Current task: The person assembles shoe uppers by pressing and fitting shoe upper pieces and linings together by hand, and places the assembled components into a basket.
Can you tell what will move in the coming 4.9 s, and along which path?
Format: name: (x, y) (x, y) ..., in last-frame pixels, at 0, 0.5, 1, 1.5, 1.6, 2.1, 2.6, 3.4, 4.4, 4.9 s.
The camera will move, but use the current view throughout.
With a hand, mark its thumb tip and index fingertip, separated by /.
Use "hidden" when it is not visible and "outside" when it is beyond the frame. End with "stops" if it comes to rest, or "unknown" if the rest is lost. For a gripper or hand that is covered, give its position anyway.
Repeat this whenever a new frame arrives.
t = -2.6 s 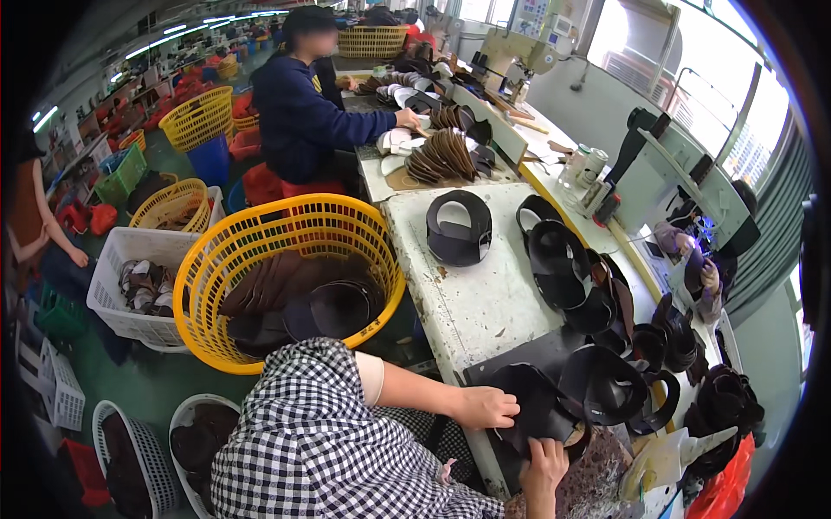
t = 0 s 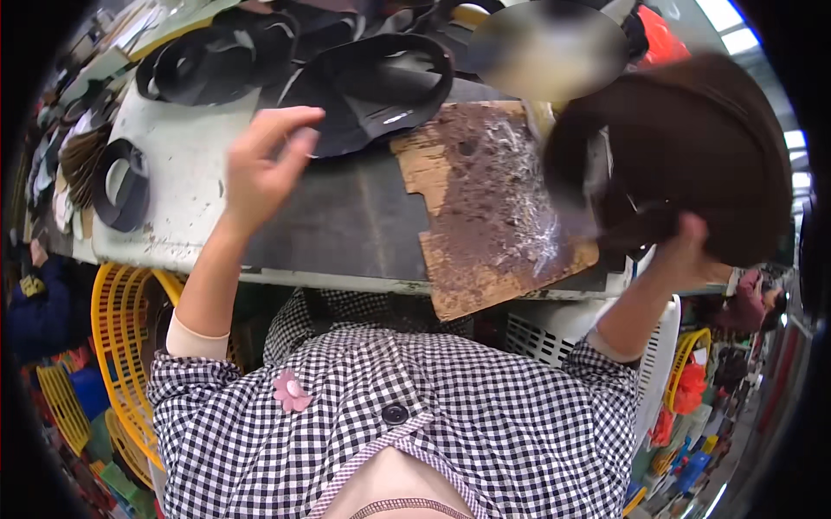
brown shoe upper with black lining: (675, 156) (635, 203) (635, 203) (635, 203) hidden hidden hidden hidden hidden hidden
brown shoe upper with black lining: (367, 93) (307, 149) (335, 170) (415, 142) (574, 127) (629, 189) (620, 188) (620, 188) hidden hidden
brown shoe upper with black lining: hidden hidden (251, 52) (251, 52) (236, 49) (379, 115) (344, 149) (327, 161) hidden hidden
brown shoe upper with black lining: (208, 65) (208, 65) (208, 65) (208, 65) (208, 65) (208, 65) (208, 65) (208, 65) (343, 163) (358, 167)
left hand: (310, 143)/(315, 112) (344, 224)/(356, 179) (334, 186)/(344, 159) (282, 126)/(277, 95) (270, 84)/(256, 57) (326, 184)/(330, 125) (385, 256)/(383, 178) (319, 181)/(310, 125) (409, 272)/(397, 187) (419, 258)/(421, 190)
right hand: (625, 201)/(648, 187) (541, 211)/(536, 177) (409, 208)/(390, 186) (502, 147)/(487, 123) (638, 154)/(647, 126) (653, 223)/(643, 203) (407, 218)/(396, 174) (397, 200)/(372, 190) (543, 223)/(545, 193) (446, 216)/(424, 178)

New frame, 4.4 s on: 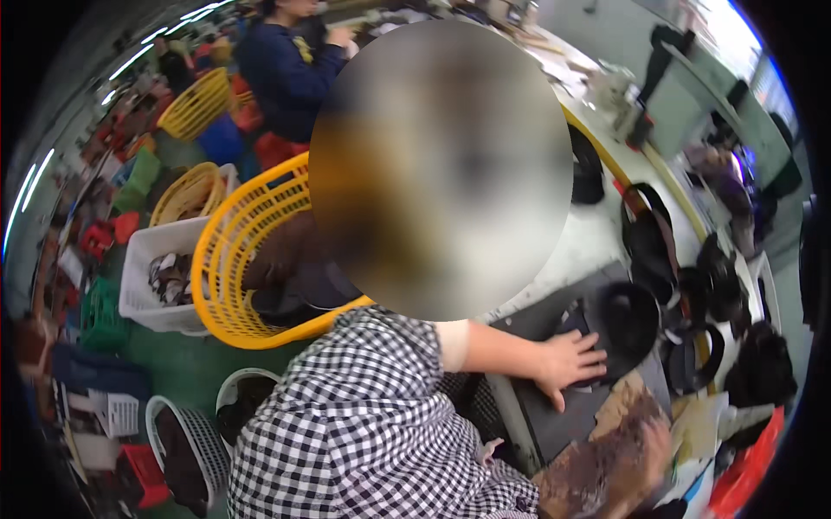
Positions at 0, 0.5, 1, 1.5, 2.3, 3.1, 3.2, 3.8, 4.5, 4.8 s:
brown shoe upper with black lining: (610, 331) (608, 338) (606, 345) (578, 323) (699, 493) hidden hidden hidden hidden hidden
brown shoe upper with black lining: (472, 154) (472, 154) (472, 154) (472, 154) (600, 305) (596, 320) (598, 321) (592, 318) (585, 315) (587, 341)
left hand: (554, 406)/(597, 363) (566, 405)/(600, 376) (564, 423)/(596, 378) (534, 310)/(559, 300) (556, 314)/(581, 312) (548, 380)/(586, 352) (547, 383)/(586, 356) (544, 379)/(582, 352) (553, 323)/(574, 299) (540, 312)/(560, 303)
right hand: (633, 444)/(649, 431) (595, 401)/(608, 373) (598, 413)/(604, 388) (538, 394)/(556, 348) (677, 518)/(682, 517) (583, 373)/(597, 351) (586, 375)/(597, 352) (576, 374)/(593, 347) (570, 345)/(586, 332) (535, 390)/(567, 343)

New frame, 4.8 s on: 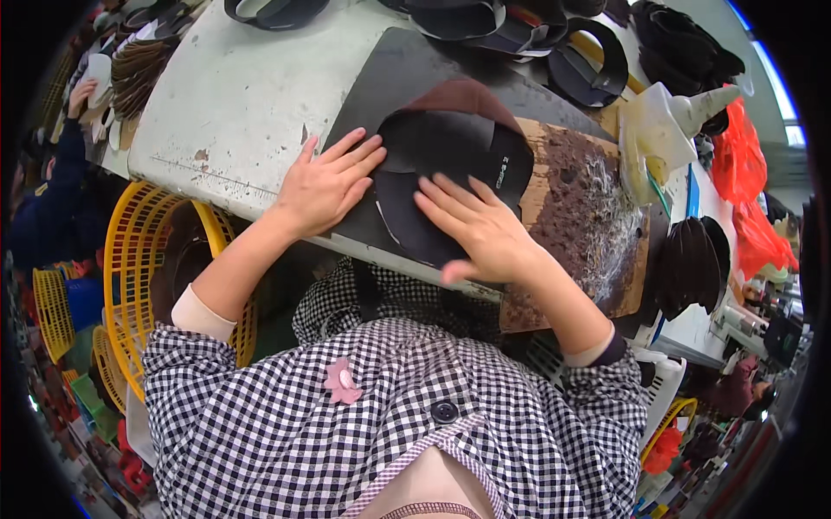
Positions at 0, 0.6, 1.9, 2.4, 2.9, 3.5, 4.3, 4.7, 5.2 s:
brown shoe upper with black lining: (452, 169) (789, 255) hidden hidden hidden hidden hidden hidden hidden
brown shoe upper with black lining: (454, 16) outside (460, 167) (443, 143) (451, 154) (451, 153) (462, 146) (444, 151) (434, 154)
left hand: (367, 184)/(383, 151) (470, 18)/(463, 14) (400, 273)/(432, 237) (403, 178)/(409, 135) (385, 165)/(412, 142) (395, 186)/(401, 175) (412, 165)/(418, 145) (376, 174)/(392, 163) (365, 176)/(387, 153)
right hand: (440, 271)/(428, 192) (767, 297)/(769, 290) (467, 257)/(458, 218) (510, 171)/(495, 157) (412, 236)/(436, 167) (413, 204)/(427, 178) (431, 172)/(441, 166) (417, 213)/(420, 187) (402, 272)/(396, 217)

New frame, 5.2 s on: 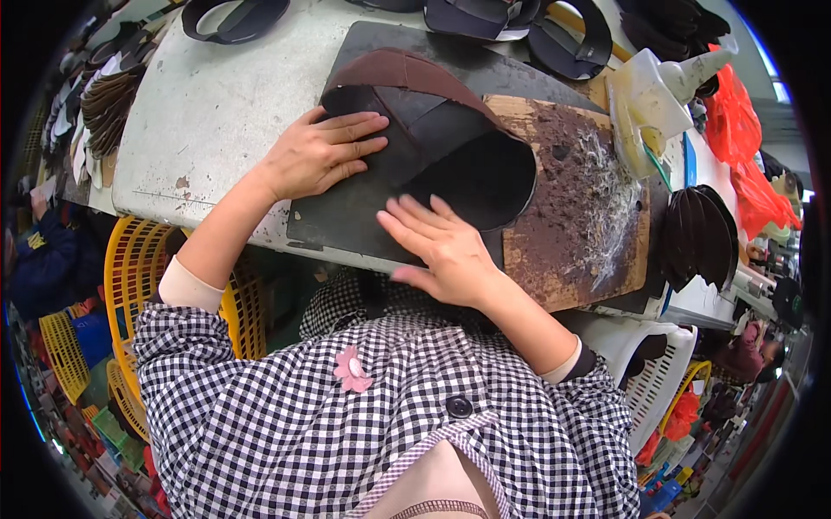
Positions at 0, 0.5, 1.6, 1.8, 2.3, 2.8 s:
brown shoe upper with black lining: (428, 140) (442, 127) (471, 113) (472, 113) (483, 145) (494, 149)
left hand: (360, 165)/(382, 140) (397, 177)/(422, 160) (438, 150)/(444, 144) (431, 148)/(441, 142) (447, 217)/(455, 198) (457, 225)/(467, 212)
right hand: (402, 263)/(393, 207) (485, 191)/(482, 172) (442, 156)/(450, 148) (443, 159)/(451, 151) (473, 220)/(481, 214) (576, 159)/(548, 150)

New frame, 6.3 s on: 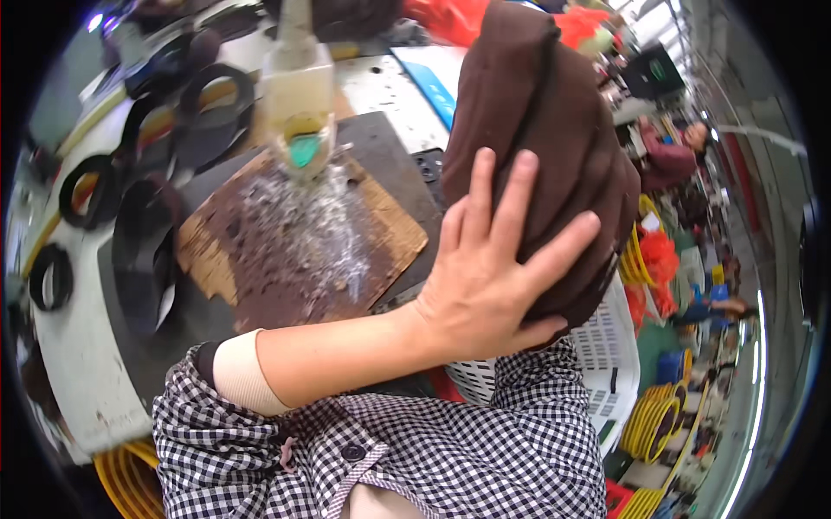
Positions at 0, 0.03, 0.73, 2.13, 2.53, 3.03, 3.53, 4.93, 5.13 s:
stack of brown shoe uppers: (543, 169) (530, 169) (217, 449) (155, 509) (163, 470) (136, 508) stops
brown shoe upper with black lining: (145, 253) (145, 253) (145, 253) (145, 253) (145, 253) (145, 253) (125, 324) (144, 347) (139, 329)
left hand: (544, 313)/(585, 216) (537, 323)/(585, 236) (434, 485)/(426, 475) (188, 510)/(151, 500) (209, 506)/(196, 498) (155, 447)/(128, 429) (164, 365)/(160, 335) (232, 414)/(185, 364) (225, 394)/(183, 351)
right hand: (538, 201)/(508, 166) (533, 202)/(499, 165) (261, 303)/(187, 336) (164, 482)/(145, 439) (200, 464)/(184, 453) (209, 452)/(190, 439) (184, 339)/(161, 329) (236, 369)/(198, 351) (224, 350)/(189, 335)

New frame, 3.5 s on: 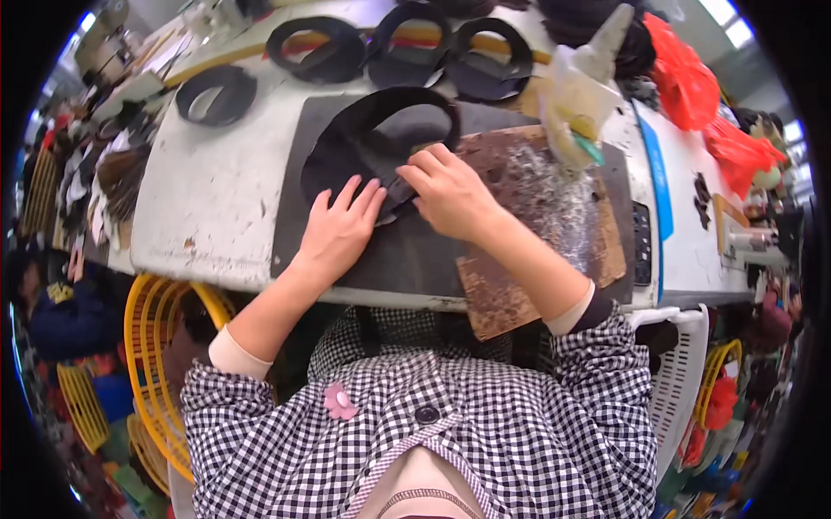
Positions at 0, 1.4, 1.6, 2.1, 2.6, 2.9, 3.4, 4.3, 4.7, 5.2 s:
brown shoe upper with black lining: (379, 149) (390, 179) (384, 164) (419, 177) (409, 174) (394, 179) (551, 147) (647, 186) stops
brown shoe upper with black lining: (410, 49) (410, 49) (410, 49) (410, 49) (410, 49) (410, 49) (410, 49) (379, 173) (410, 210) (389, 194)
left hand: (353, 222)/(373, 190) (422, 294)/(405, 224) (416, 275)/(401, 215) (370, 218)/(381, 194) (349, 207)/(360, 185) (350, 214)/(355, 193) (348, 170)/(357, 156) (378, 253)/(406, 229) (391, 238)/(410, 222) (326, 233)/(340, 206)
right hand: (420, 202)/(405, 179) (453, 254)/(431, 219) (448, 233)/(427, 202) (467, 163)/(452, 152) (415, 277)/(394, 220) (447, 190)/(450, 138) (620, 158)/(625, 138) (428, 240)/(412, 199) (448, 226)/(427, 216) (364, 279)/(362, 203)

